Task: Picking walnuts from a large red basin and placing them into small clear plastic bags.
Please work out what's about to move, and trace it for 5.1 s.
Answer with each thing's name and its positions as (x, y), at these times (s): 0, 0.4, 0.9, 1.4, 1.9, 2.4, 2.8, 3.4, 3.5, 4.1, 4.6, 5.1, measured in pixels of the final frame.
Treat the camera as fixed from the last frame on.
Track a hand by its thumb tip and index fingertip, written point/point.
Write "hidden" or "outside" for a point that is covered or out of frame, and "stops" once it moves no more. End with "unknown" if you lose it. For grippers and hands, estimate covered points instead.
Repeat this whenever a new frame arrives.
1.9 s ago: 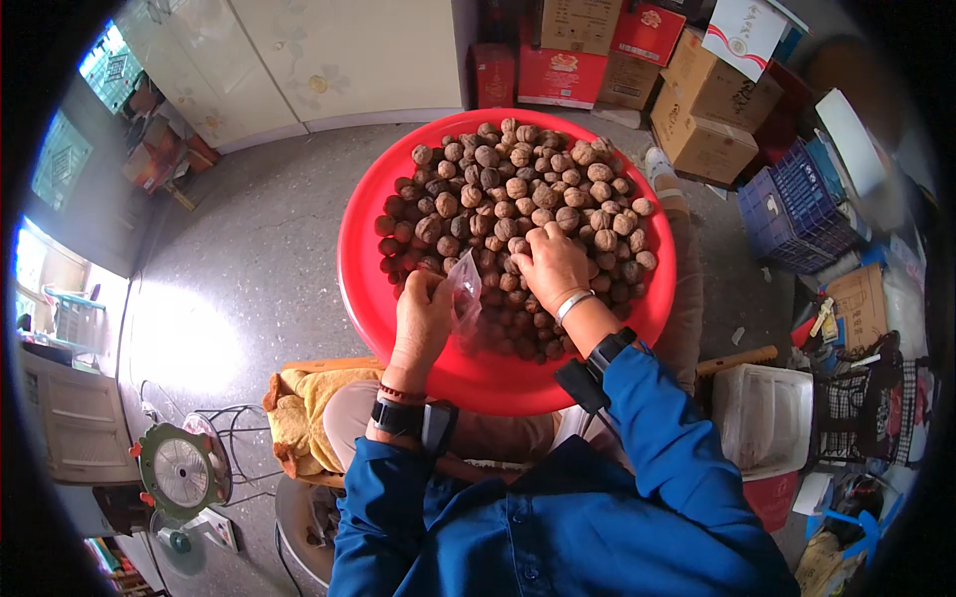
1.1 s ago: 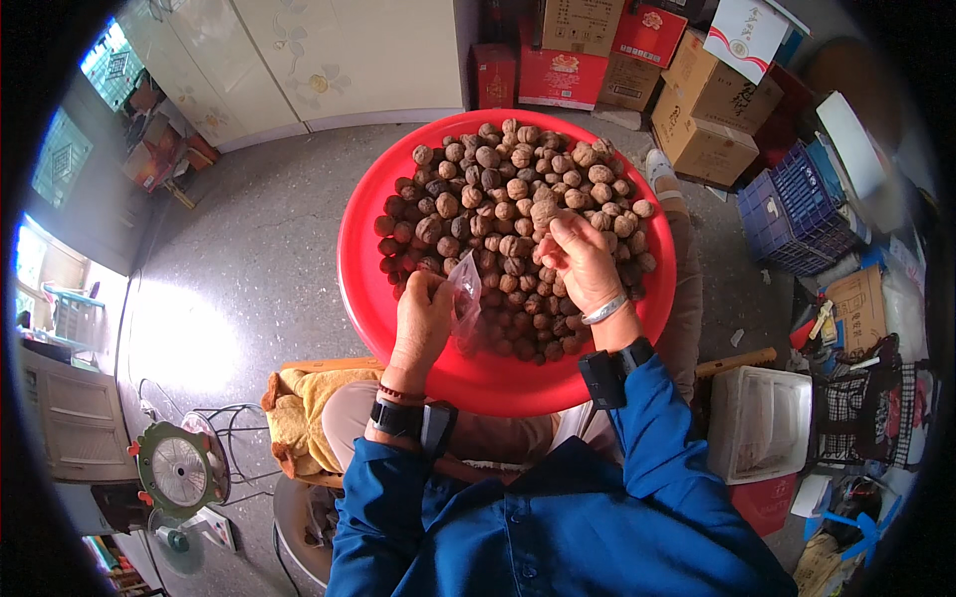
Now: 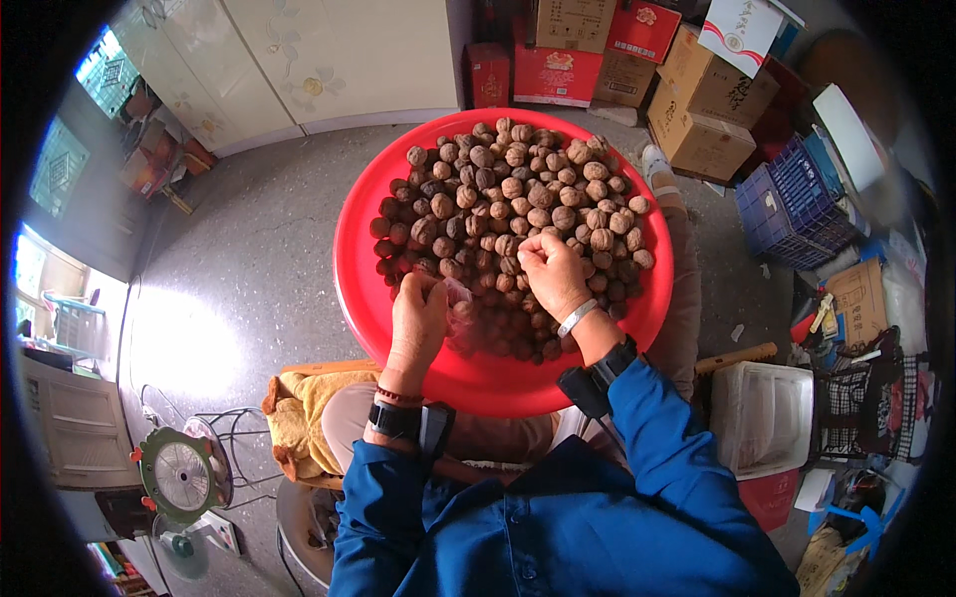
small clear plastic bag: (459, 309) (466, 315) (469, 315) (473, 310) (476, 314) stops
light brown walnut: (491, 288) (476, 312) (476, 317) (468, 324) hidden hidden hidden hidden hidden hidden hidden hidden
light brown walnut: hidden hidden hidden hidden hidden hidden (508, 247) (526, 240) (513, 242) (475, 334) stops
left hand: (440, 280)/(435, 286) (448, 287)/(448, 291) (453, 279)/(452, 286) (460, 282)/(450, 279) (447, 291)/(443, 293) stops
right hand: (520, 248)/(523, 249) (471, 305)/(493, 323) (477, 296)/(482, 298) (484, 282)/(487, 290) (493, 273)/(497, 276) (515, 247)/(521, 231) (510, 256)/(508, 238) (524, 232)/(531, 222) (517, 239)/(518, 230) (538, 227)/(545, 228) (511, 278)/(510, 259) (511, 256)/(525, 240)

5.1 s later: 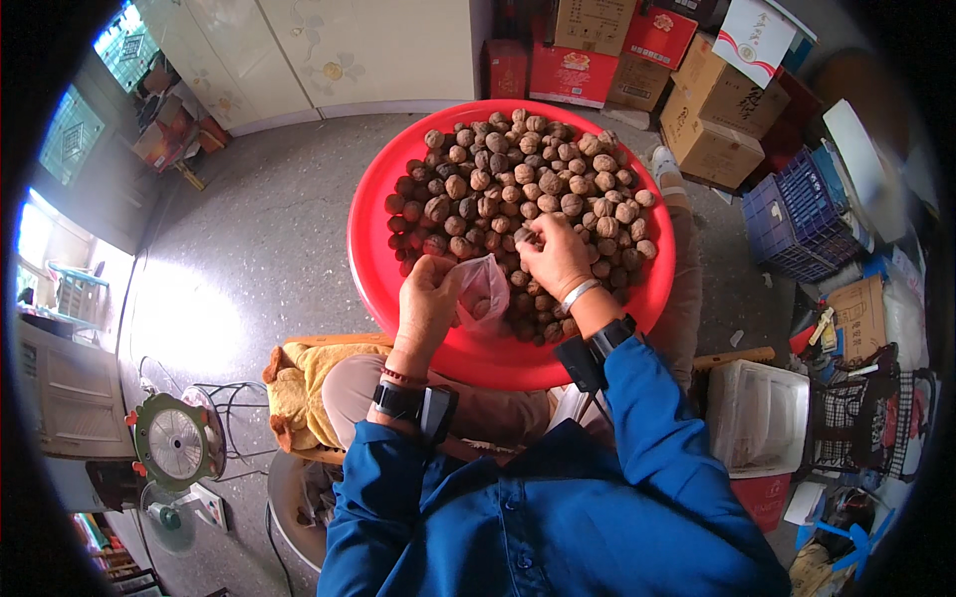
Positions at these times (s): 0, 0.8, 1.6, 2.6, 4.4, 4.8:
brown walnut: hidden hidden (514, 269) (470, 303) hidden hidden
right hand: (520, 236)/(534, 222) (512, 230)/(518, 228) (524, 274)/(518, 266) (489, 259)/(490, 247) (503, 247)/(513, 233) (507, 237)/(516, 234)

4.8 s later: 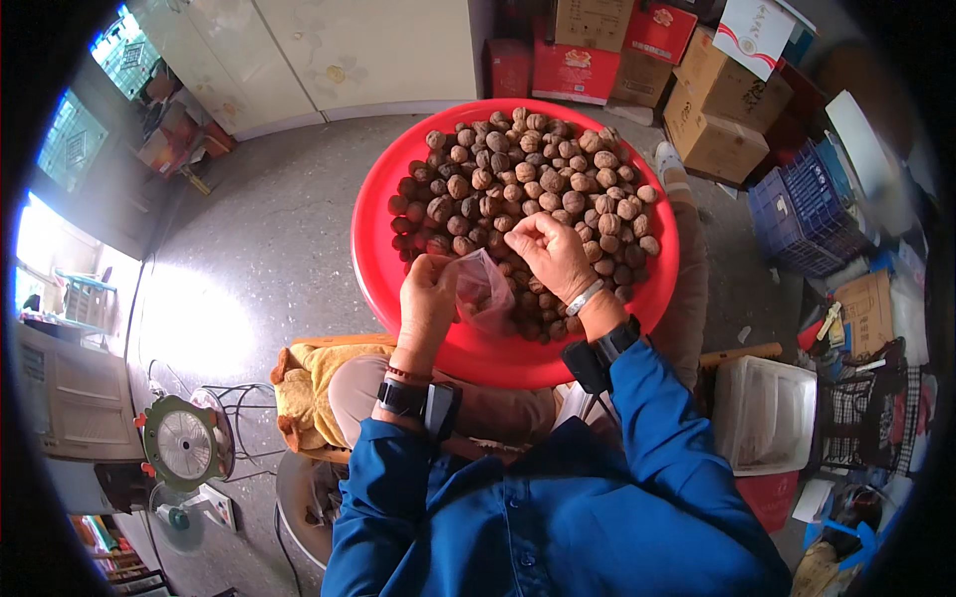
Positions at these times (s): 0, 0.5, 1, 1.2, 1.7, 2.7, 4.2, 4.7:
brown walnut: hidden hidden (526, 278) (521, 258) (473, 293) hidden hidden hidden
right hand: (506, 237)/(515, 234) (535, 271)/(533, 268) (533, 273)/(534, 267) (516, 255)/(527, 246) (495, 257)/(500, 240) (533, 297)/(526, 287) (520, 285)/(522, 278) (528, 296)/(523, 289)

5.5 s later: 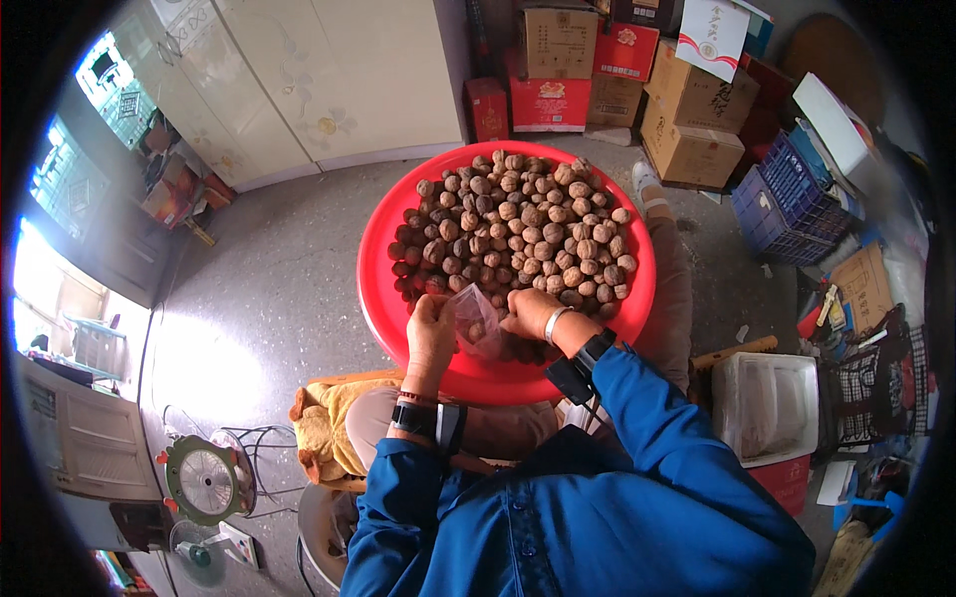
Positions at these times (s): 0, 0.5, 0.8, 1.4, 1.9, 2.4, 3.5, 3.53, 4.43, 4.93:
brown walnut: hidden (504, 308) (501, 309) (476, 332) hidden hidden hidden hidden hidden hidden
right hand: (506, 318)/(516, 310) (501, 306)/(506, 297) (494, 310)/(498, 298) (475, 309)/(476, 286) (508, 302)/(503, 294) (516, 322)/(506, 305) (523, 345)/(527, 348) (524, 349)/(528, 349) (527, 355)/(532, 348) (526, 360)/(532, 357)

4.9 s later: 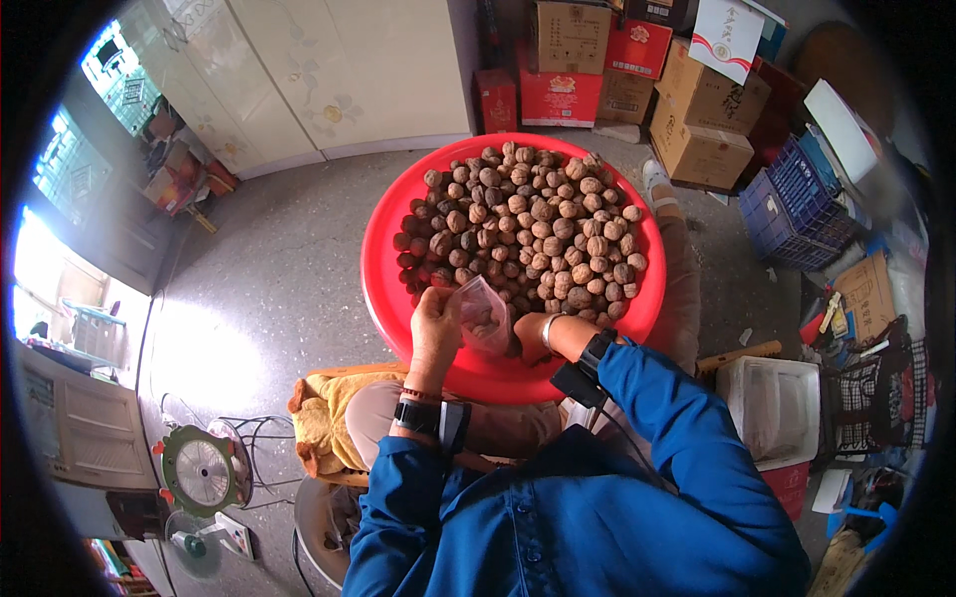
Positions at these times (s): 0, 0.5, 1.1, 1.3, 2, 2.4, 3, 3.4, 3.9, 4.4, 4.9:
large wrinkled walnut: hidden (524, 295) (478, 314) stops
dark brown walnut: hidden hidden hidden hidden hidden hidden hidden hidden (577, 295) (589, 291) (505, 288)
right hand: (531, 357)/(536, 354) (522, 292)/(534, 280) (532, 304)/(537, 295) (537, 324)/(537, 312) (545, 335)/(541, 327) (539, 338)/(535, 333) (497, 291)/(504, 269) (570, 292)/(590, 273) (575, 301)/(582, 273) (585, 294)/(597, 274) (514, 296)/(522, 270)

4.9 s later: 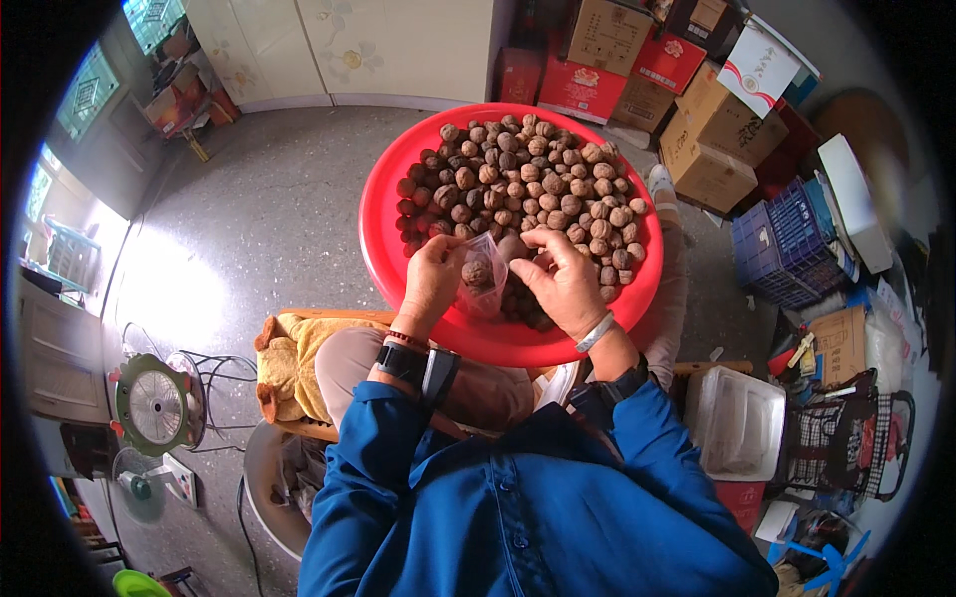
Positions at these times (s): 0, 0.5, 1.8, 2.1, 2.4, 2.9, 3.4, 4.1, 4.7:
small clear plastic bag: (481, 275) (480, 275) (484, 277) (483, 277) (482, 278) (484, 278) (484, 279) (489, 293) (490, 290)
dark brown walnut: (511, 248) (485, 284) (495, 283) (495, 282) (494, 282) (496, 281) (496, 282) hidden hidden
light brown walnut: hidden hidden (605, 231) (593, 236) (546, 229) hidden hidden hidden hidden
left hand: (461, 242)/(463, 243) (459, 247)/(461, 243) (463, 246)/(463, 245) (462, 247)/(463, 245) (463, 246)/(462, 244) (465, 246)/(464, 246) (461, 244)/(462, 245) (488, 268)/(489, 266) (487, 280)/(483, 271)
right hand: (518, 257)/(531, 233) (592, 257)/(599, 253) (601, 225)/(619, 220) (588, 236)/(605, 231) (538, 242)/(555, 221) (533, 263)/(542, 256) (531, 271)/(538, 268) (502, 283)/(500, 283) (503, 275)/(503, 277)

